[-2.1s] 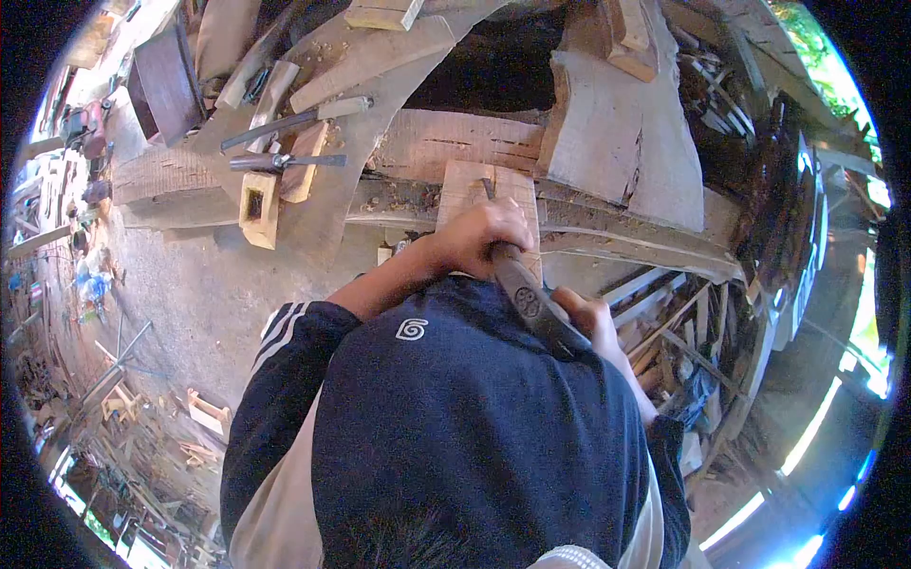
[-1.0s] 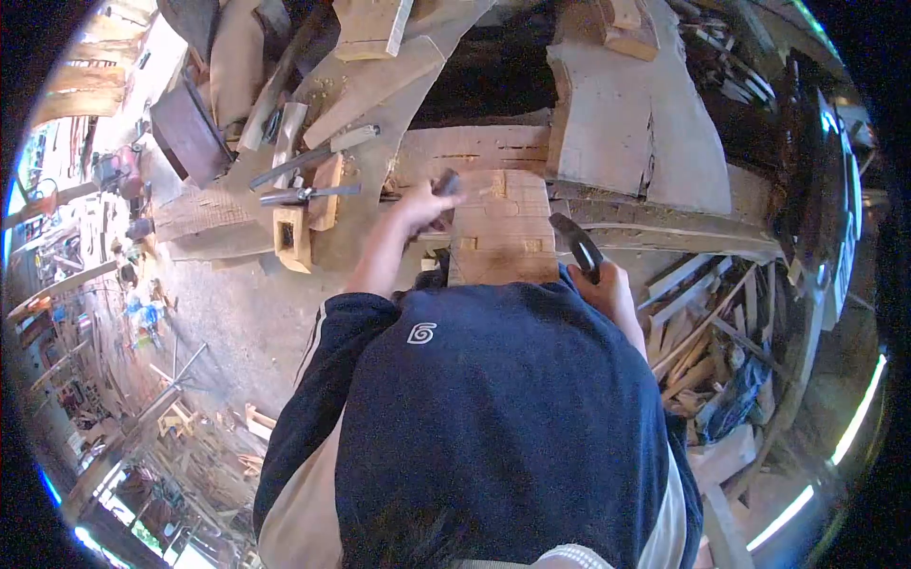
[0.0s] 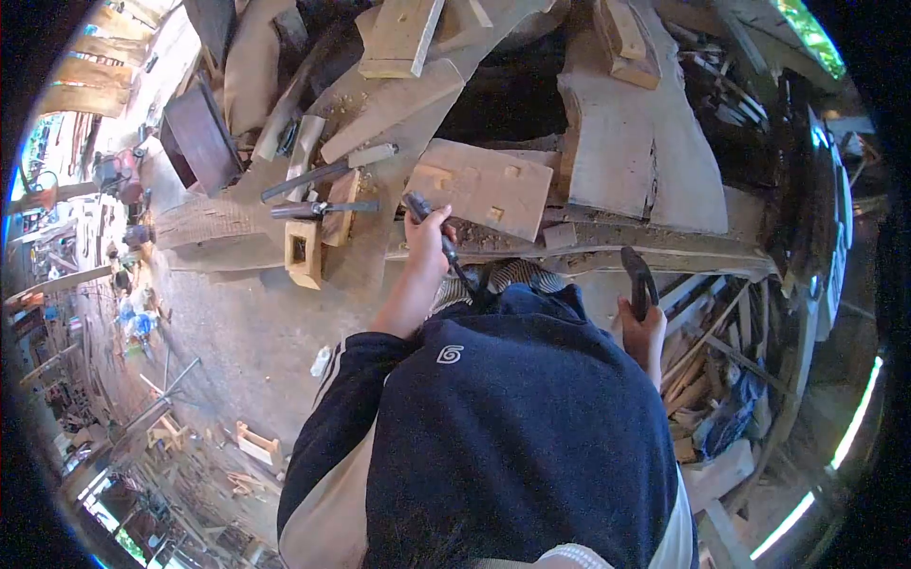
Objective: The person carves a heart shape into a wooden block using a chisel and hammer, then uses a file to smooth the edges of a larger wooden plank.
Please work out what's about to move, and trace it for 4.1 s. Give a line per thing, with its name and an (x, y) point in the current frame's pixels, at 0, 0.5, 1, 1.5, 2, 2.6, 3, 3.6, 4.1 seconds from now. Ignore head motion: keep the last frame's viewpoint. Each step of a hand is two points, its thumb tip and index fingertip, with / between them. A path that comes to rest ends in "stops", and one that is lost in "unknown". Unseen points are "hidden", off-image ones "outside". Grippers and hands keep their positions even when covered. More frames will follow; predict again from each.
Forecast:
wooden block with carved heart: (480, 189) (483, 173) (511, 202) (478, 193) stops
dark-handled carving chisel: (438, 238) (433, 225) (502, 253) (471, 249) (461, 239) (465, 224) (351, 140) (333, 189) (333, 189)
hammer with dark wooden handle: (639, 282) (628, 284) (644, 283) (637, 280) (630, 273) (633, 247) (589, 194) (521, 186) (407, 139)
left hand: (446, 205)/(428, 205) (464, 218)/(442, 212) (516, 256)/(535, 231) (489, 226)/(486, 193) (500, 238)/(461, 173) (488, 230)/(482, 190) (368, 117)/(324, 127) (286, 153)/(275, 145) (273, 173)/(269, 166)
right hand: (623, 299)/(631, 310) (617, 298)/(627, 299) (631, 298)/(640, 299) (624, 299)/(633, 297) (616, 289)/(631, 301) (617, 256)/(624, 256) (580, 202)/(585, 184) (496, 193)/(500, 172) (359, 134)/(353, 116)

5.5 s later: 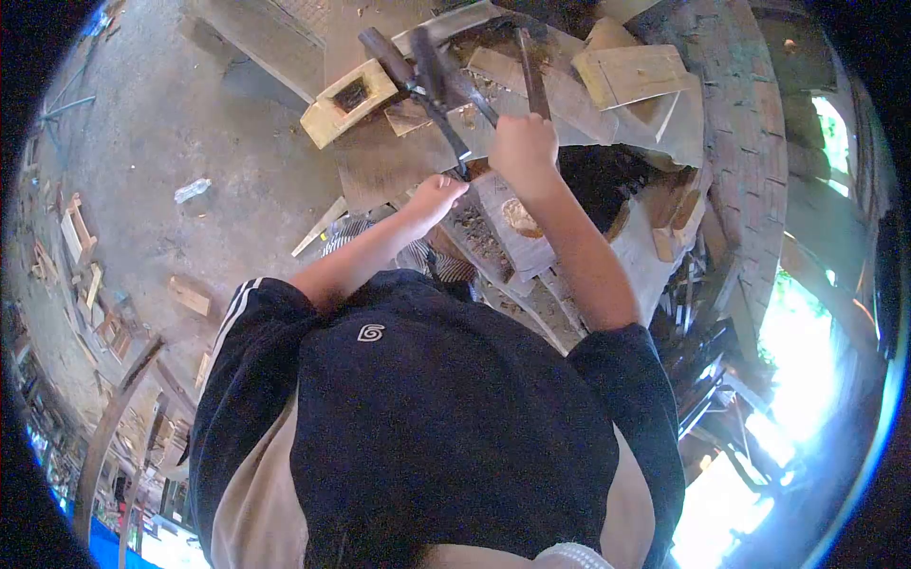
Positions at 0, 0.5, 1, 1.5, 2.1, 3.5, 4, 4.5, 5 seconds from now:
long metal file: (481, 104) (552, 71) (598, 259) (571, 269) (565, 229) (567, 230) (569, 235) (563, 254) (561, 252)
left hand: (466, 189)/(460, 197) (467, 161)/(465, 164) (510, 228)/(491, 177) (563, 215)/(579, 192) (555, 196)/(568, 175) (551, 198)/(559, 183) stops
right hand: (503, 142)/(508, 138) (545, 152)/(563, 144) (565, 303)/(582, 293) (533, 317)/(557, 302) (533, 288)/(558, 266) (542, 289)/(559, 267) (547, 295)/(562, 273) (540, 317)/(558, 293) (538, 316)/(557, 291)

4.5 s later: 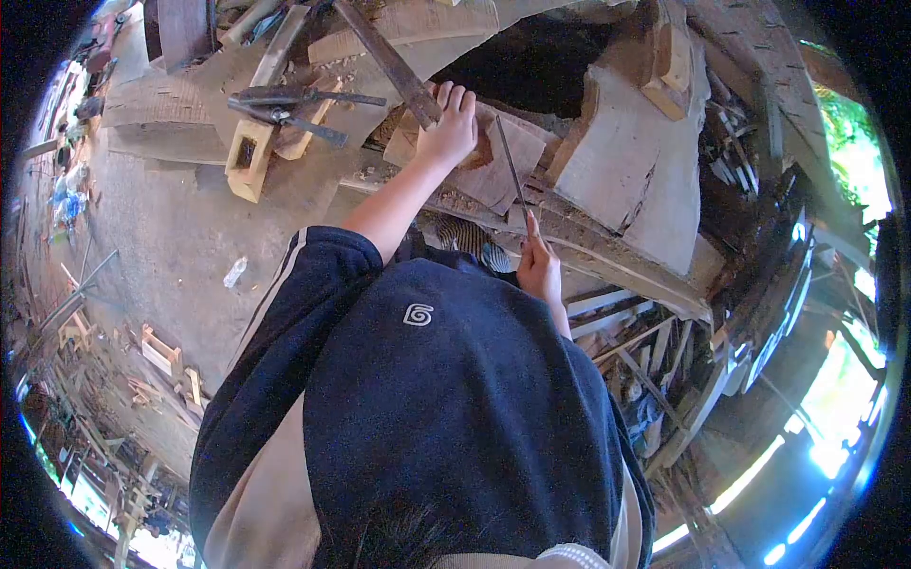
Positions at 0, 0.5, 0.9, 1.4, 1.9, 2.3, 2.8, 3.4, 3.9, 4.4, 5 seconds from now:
long metal file: (512, 166) (510, 166) (508, 164) (504, 155) (493, 122) (506, 155) (506, 156) (504, 153) (503, 158) (516, 164) (512, 152)
left hand: (471, 118)/(471, 95) (472, 117)/(468, 100) (472, 116)/(468, 99) (472, 115)/(467, 97) (471, 115)/(466, 96) (472, 113)/(466, 97) (473, 114)/(464, 92) (475, 110)/(467, 87) (473, 113)/(468, 87) (479, 111)/(471, 84) (477, 114)/(464, 76)
right hand: (528, 246)/(533, 211) (526, 245)/(531, 209) (524, 243)/(529, 209) (521, 229)/(525, 195) (512, 192)/(512, 159) (525, 231)/(529, 194) (527, 234)/(527, 197) (522, 232)/(527, 195) (526, 234)/(527, 199) (531, 246)/(538, 206) (538, 226)/(540, 192)

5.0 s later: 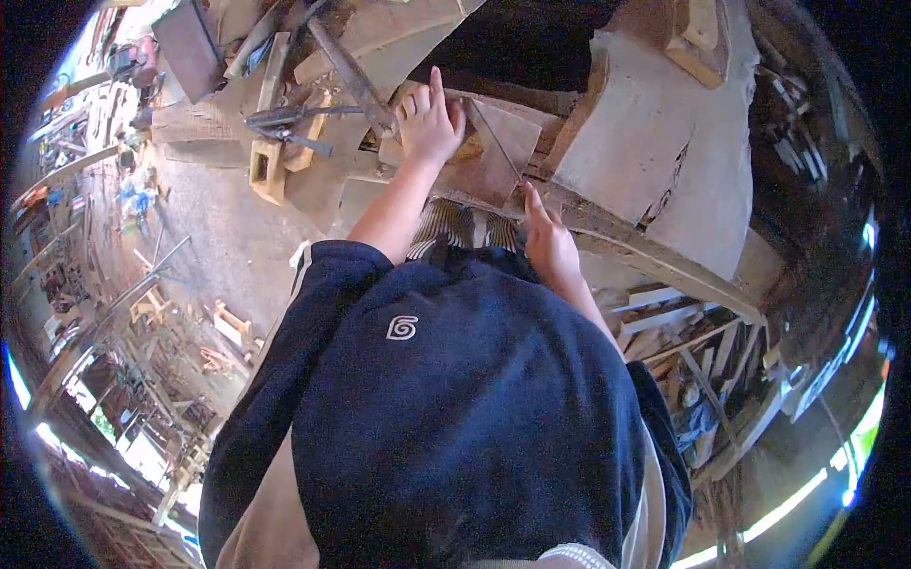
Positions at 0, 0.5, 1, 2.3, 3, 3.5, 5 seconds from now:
long metal file: (497, 142) (484, 121) (476, 117) (483, 112) (480, 109) (481, 108) (506, 155)
right hand: (533, 221)/(531, 184) (522, 201)/(517, 160) (513, 199)/(510, 158) (516, 189)/(513, 154) (513, 183)/(512, 149) (514, 183)/(514, 151) (541, 238)/(541, 195)

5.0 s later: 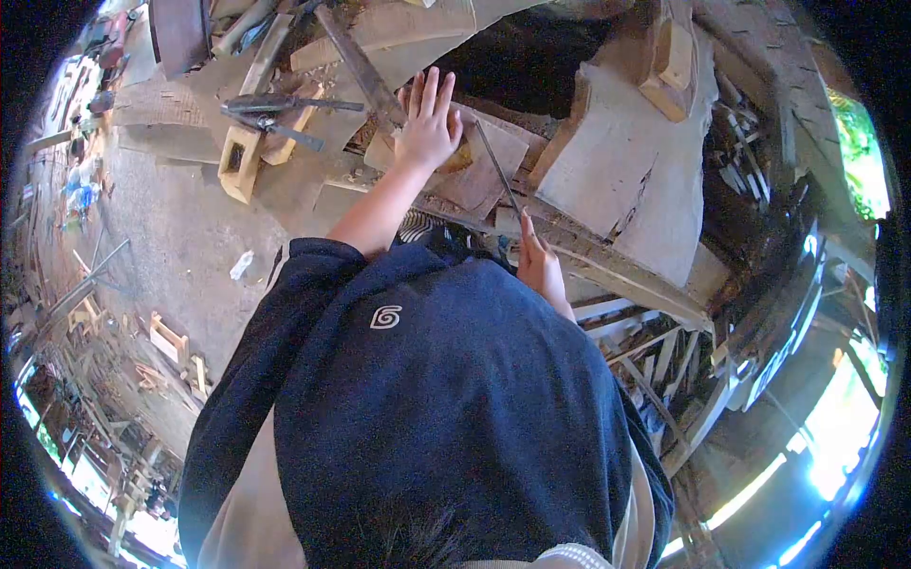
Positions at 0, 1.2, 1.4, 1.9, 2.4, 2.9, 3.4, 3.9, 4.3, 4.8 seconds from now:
long metal file: (498, 168) (489, 147) (484, 142) (493, 160) (489, 149) (469, 119) (497, 189) (483, 169) (492, 181) (468, 175)
left hand: (457, 113)/(453, 75) (454, 117)/(440, 91) (456, 117)/(441, 92) (455, 115)/(443, 94) (454, 118)/(443, 97) (455, 117)/(443, 95) (437, 112)/(444, 93) (421, 110)/(434, 91) stops
right hand: (524, 247)/(529, 208) (516, 220)/(516, 185) (511, 224)/(512, 184) (520, 238)/(520, 201) (517, 230)/(517, 191) (494, 200)/(494, 158) (527, 263)/(527, 230) (519, 250)/(513, 210) (517, 262)/(519, 223) (494, 247)/(494, 212)

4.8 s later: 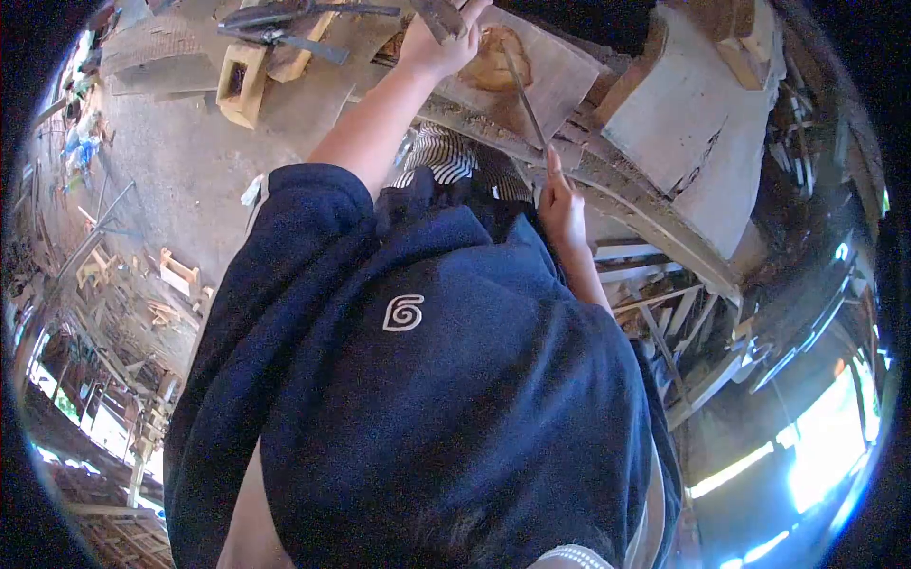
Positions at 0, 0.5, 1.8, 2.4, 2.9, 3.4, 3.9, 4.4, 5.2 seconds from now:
long metal file: (525, 100) (528, 113) (594, 175) (630, 137) (593, 191) (700, 181) (708, 180) (666, 190) (698, 173)
left hand: (477, 22)/outside (477, 20)/outside (481, 45)/(501, 47) (489, 47)/(511, 51) (495, 40)/(509, 46) (486, 45)/(515, 47) stops
right hand: (547, 186)/(554, 147) (550, 194)/(555, 158) (567, 248)/(586, 224) (590, 208)/(615, 186) (631, 212)/(637, 207) (646, 213)/(653, 212) (655, 207)/(661, 207) (617, 220)/(622, 218) (638, 208)/(651, 208)

